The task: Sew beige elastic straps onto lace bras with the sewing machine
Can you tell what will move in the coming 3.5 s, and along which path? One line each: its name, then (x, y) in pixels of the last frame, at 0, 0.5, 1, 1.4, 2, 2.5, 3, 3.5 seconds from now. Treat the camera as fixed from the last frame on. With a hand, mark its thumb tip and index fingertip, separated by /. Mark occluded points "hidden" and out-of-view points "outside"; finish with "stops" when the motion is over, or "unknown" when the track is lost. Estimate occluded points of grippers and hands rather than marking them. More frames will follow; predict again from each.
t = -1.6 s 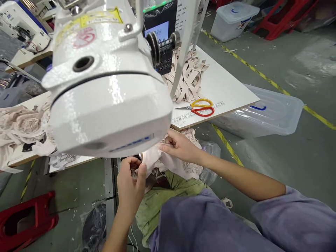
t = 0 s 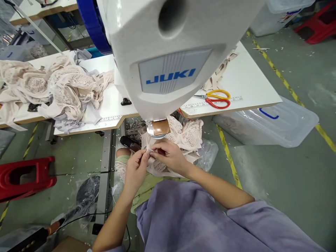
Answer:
beige lace bra: (156, 165) (173, 159) (170, 162) (165, 166) (163, 164) (161, 161) (168, 159) (175, 159)
red and yellow scissors: (214, 99) (210, 93) (206, 149) (175, 159) (180, 162) (179, 158) (214, 96) (221, 86)
left hand: (149, 152)/(153, 153) (155, 149)/(154, 158) (155, 147)/(159, 149) (158, 150)/(163, 155) (156, 148)/(157, 156) (153, 146)/(154, 155) (149, 144)/(152, 142) (175, 152)/(170, 158)
right hand: (152, 153)/(149, 150) (219, 96)/(213, 89) (209, 149)/(205, 138) (179, 166)/(174, 155) (182, 171)/(178, 157) (183, 163)/(177, 154) (214, 102)/(212, 97) (180, 168)/(168, 150)

